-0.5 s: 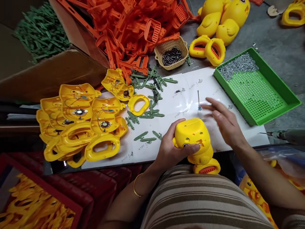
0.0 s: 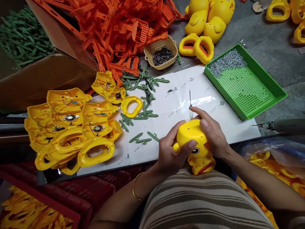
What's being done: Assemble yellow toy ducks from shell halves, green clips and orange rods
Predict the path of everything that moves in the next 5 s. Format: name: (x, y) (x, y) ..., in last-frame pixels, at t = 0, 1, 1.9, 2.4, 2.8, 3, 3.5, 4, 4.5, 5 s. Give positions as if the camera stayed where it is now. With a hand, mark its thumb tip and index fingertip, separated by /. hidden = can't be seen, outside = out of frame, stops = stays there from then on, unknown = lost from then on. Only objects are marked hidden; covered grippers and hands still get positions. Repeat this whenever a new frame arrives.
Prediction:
assembled yellow toy duck: (196, 148) (191, 118) (183, 83) (177, 102) (167, 105) (168, 102) (165, 100) (157, 102) (190, 28) (183, 26)
left hand: (195, 140)/(187, 123) (196, 127)/(191, 122) (178, 104)/(181, 107) (138, 81)/(154, 89) (139, 87)/(155, 84) (121, 83)/(149, 76) (108, 84)/(137, 65) (176, 119)/(172, 112) (184, 90)/(179, 87) (197, 96)/(191, 94)

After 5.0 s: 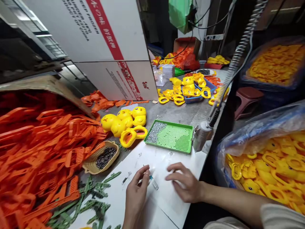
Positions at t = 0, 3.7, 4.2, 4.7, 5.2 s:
left hand: (150, 171)/(149, 168) (231, 216)/(229, 206) unknown
right hand: (175, 177)/(166, 174) (257, 198)/(250, 195) outside (136, 183)/(134, 184) (241, 174)/(239, 166)

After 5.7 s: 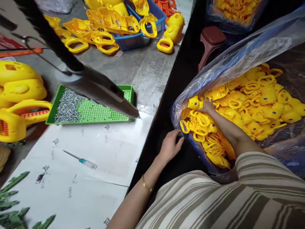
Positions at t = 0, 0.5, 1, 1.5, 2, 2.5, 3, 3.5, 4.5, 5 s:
plain yellow duck shell half: (195, 103) (174, 122) (87, 202) (92, 219) (89, 213) (104, 208) (99, 217) (101, 216) (101, 215) (98, 218)
green plastic clip: hidden hidden hidden hidden (2, 190) (43, 209) (69, 192) (78, 194) (85, 191) (86, 191)
green plastic clip: outside outside outside outside outside outside outside outside outside (59, 225)
left hand: (181, 139)/(181, 133) (180, 143)/(181, 140) (79, 201)/(61, 185) (63, 219)/(61, 210) (70, 212)/(55, 210) (91, 196)/(73, 189) (95, 198)/(80, 189) (95, 196)/(79, 189) outside (59, 224)/(65, 217)

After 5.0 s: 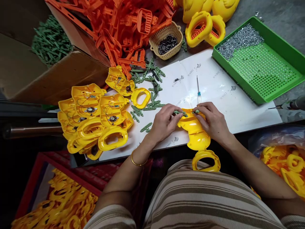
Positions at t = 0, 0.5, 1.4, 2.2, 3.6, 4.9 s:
orange rod with ribbed grip: hidden hidden hidden (63, 20) (203, 139) (199, 138)
left hand: (182, 113)/(182, 112) (183, 114)/(183, 112) (176, 105)/(175, 100) (18, 4)/(26, 3) (184, 118)/(186, 110) (191, 117)/(190, 108)
right hand: (197, 114)/(193, 111) (197, 114)/(192, 111) (193, 114)/(193, 107) (210, 108)/(209, 98) (197, 135)/(192, 122) (199, 140)/(201, 143)

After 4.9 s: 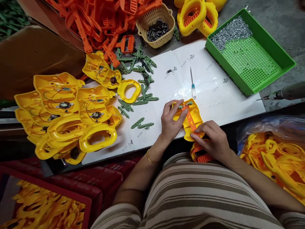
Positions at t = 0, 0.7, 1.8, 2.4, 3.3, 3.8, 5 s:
plain yellow duck shell half: (193, 126) (186, 132) (187, 135) (188, 135) (183, 128) (182, 130) (142, 149)
green plastic clip: (189, 104) (185, 109) (184, 111) (181, 114) (178, 115) (181, 117) (122, 115)
green plastic clip: (181, 107) (176, 112) (175, 116) (173, 121) (173, 123) (175, 126) (117, 123)
orange rod with ribbed grip: (194, 130) (189, 139) (192, 139) (193, 136) (205, 134) (206, 136) (154, 147)
small black spring: (169, 71) (168, 70) (188, 124) (186, 124) (179, 123) (176, 124) hidden
left hand: (186, 110)/(184, 101) (182, 113)/(179, 106) (182, 116)/(179, 108) (179, 122)/(175, 113) (178, 122)/(173, 114) (179, 125)/(176, 115) (98, 137)/(139, 112)
right hand: (194, 133)/(196, 135) (174, 69)/(169, 69) (188, 127)/(187, 125) (187, 127)/(186, 124) (184, 126)/(178, 124) (182, 124)/(178, 124) (140, 96)/(144, 96)

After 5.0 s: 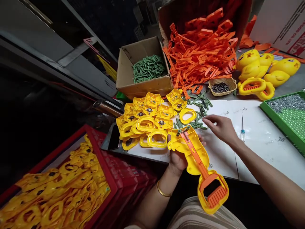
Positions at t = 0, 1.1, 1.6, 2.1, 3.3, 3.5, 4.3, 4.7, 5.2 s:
plain yellow duck shell half: (195, 160) (221, 154) (225, 156) (252, 168) (237, 167) (234, 165) (233, 162) (230, 162) (233, 163)
green plastic clip: (186, 128) (222, 128) (225, 129) (246, 139) hidden hidden hidden hidden hidden
green plastic clip: (180, 132) (213, 127) (215, 129) (236, 142) hidden hidden hidden hidden hidden
orange rod with ribbed grip: (200, 165) (225, 160) (228, 164) (258, 176) hidden hidden hidden hidden hidden
yellow duck shell half with wiring: (179, 104) (251, 166) (263, 182) outside (247, 165) (243, 163) (241, 161) (239, 161) (242, 159)
left hand: (167, 136)/(196, 131) (205, 125)/(221, 126) (214, 129)/(230, 133) (227, 138)/(243, 139) (219, 142)/(234, 144) (217, 142)/(231, 144) (219, 139)/(240, 142) (215, 139)/(230, 143) (216, 139)/(230, 141)
right hand: (202, 121)/(202, 122) (279, 198)/(263, 180) (268, 171)/(247, 164) (299, 176)/(291, 152) (242, 171)/(261, 149) (241, 169)/(258, 147) (238, 166)/(251, 147) (238, 166)/(249, 146) (239, 166)/(249, 145)

